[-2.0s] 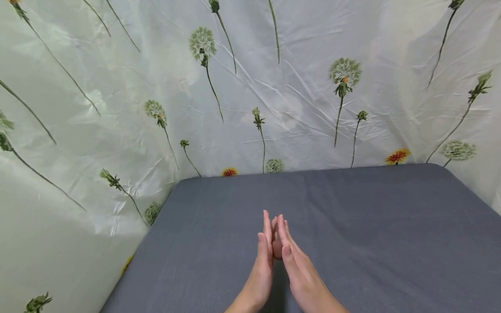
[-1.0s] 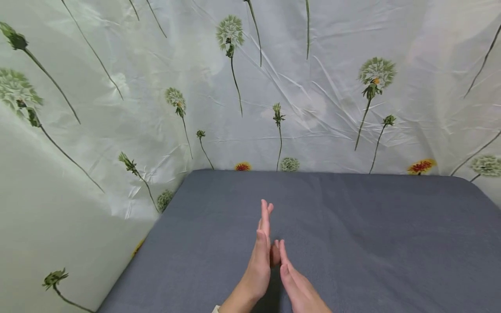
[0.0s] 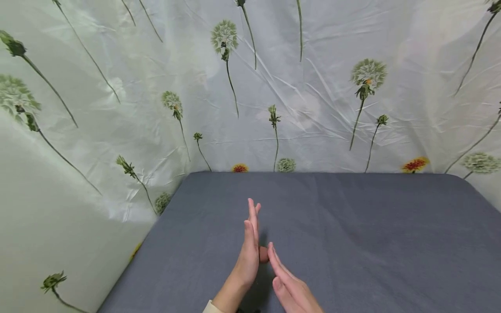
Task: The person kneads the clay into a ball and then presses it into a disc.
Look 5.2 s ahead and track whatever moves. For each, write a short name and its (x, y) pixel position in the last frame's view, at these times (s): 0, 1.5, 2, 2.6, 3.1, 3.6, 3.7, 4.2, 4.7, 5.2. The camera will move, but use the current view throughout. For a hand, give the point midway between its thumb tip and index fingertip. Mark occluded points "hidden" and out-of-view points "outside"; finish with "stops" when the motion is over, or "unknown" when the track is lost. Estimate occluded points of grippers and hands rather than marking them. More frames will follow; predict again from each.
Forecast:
brown clay ball: (264, 254) (285, 249) (292, 251) (286, 252) (293, 249) (287, 252) (277, 253) (277, 254) (276, 255) (293, 255)
left hand: (247, 209) (270, 219) (282, 227) (274, 222) (282, 226) (273, 221) (263, 216) (280, 228) (260, 215) (283, 228)
right hand: (268, 260) (288, 247) (294, 243) (287, 247) (292, 242) (288, 246) (281, 252) (290, 245) (279, 254) (293, 244)

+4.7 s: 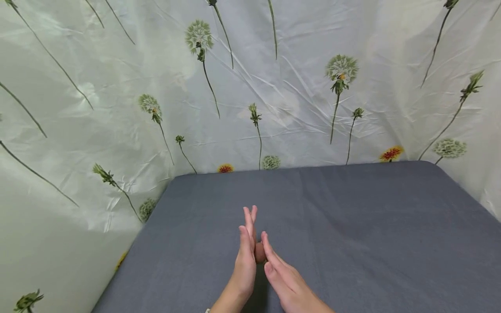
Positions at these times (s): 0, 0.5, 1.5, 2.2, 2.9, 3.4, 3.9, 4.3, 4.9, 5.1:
brown clay ball: (260, 252) (277, 251) hidden (262, 257) (259, 257) (279, 257) (256, 258) (278, 256) (259, 259) (259, 260)
left hand: (243, 214) (267, 225) (268, 226) (247, 216) (239, 214) (263, 225) (237, 213) (262, 222) (244, 214) (263, 223)
right hand: (263, 251) (275, 240) (276, 239) (262, 252) (262, 251) (276, 239) (259, 254) (277, 237) (259, 255) (272, 240)

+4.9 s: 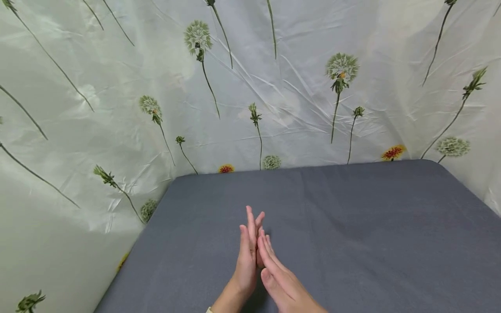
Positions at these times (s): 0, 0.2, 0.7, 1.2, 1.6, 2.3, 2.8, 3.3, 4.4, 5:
brown clay ball: (259, 260) (259, 260) (259, 261) (277, 265) (260, 265) (258, 266) (285, 269) (257, 270) hidden (262, 273)
left hand: (243, 215) (263, 224) (240, 214) (260, 222) (243, 216) (233, 214) (268, 226) (238, 216) (265, 227) (238, 217)
right hand: (259, 255) (272, 240) (260, 251) (273, 240) (260, 253) (259, 249) (280, 235) (256, 255) (276, 241) (265, 247)

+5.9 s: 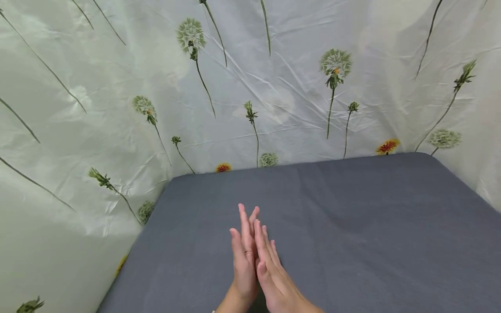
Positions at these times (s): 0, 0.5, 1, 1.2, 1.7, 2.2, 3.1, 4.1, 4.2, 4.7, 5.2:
brown clay ball: hidden hidden hidden hidden (261, 263) hidden hidden (263, 259) (270, 259) (272, 262) hidden
left hand: (234, 216) (254, 222) (236, 217) (249, 218) (232, 218) (257, 222) unknown
right hand: (257, 242) (272, 212) (249, 236) (259, 223) (258, 226) (261, 219) (254, 226) (265, 216) (270, 209) (272, 222) (258, 225)

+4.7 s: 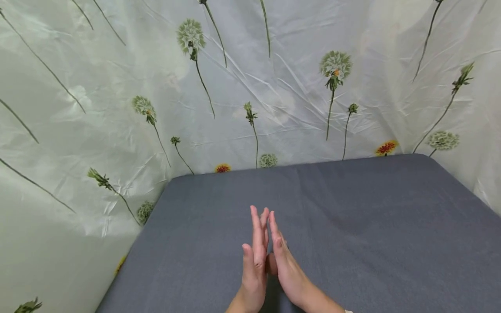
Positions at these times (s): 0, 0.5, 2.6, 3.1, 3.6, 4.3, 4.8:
brown clay ball: (272, 263) hidden hidden hidden hidden hidden (255, 267)
left hand: (245, 221) (251, 221) (267, 230) (226, 216) unknown
right hand: (272, 223) (259, 226) (264, 209) (250, 238) (259, 215) (249, 246) (250, 263)

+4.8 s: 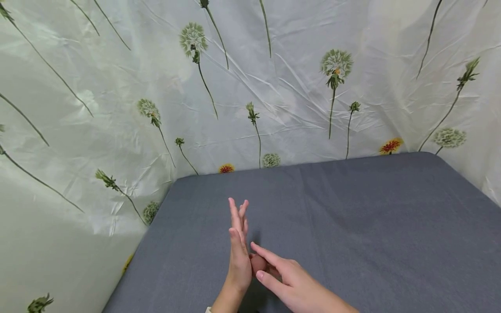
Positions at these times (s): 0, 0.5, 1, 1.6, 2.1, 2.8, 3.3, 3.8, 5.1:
brown clay ball: (258, 264) (279, 249) (298, 236) (314, 225) (328, 222) (333, 227) (333, 232) (333, 231) hidden
left hand: (227, 211) (249, 211) (268, 223) (265, 236) (264, 238) (263, 238) (257, 236) (240, 218) (248, 208)
right hand: (252, 261) (271, 250) (292, 236) (312, 225) (325, 224) (331, 230) (331, 234) (328, 207) (287, 215)

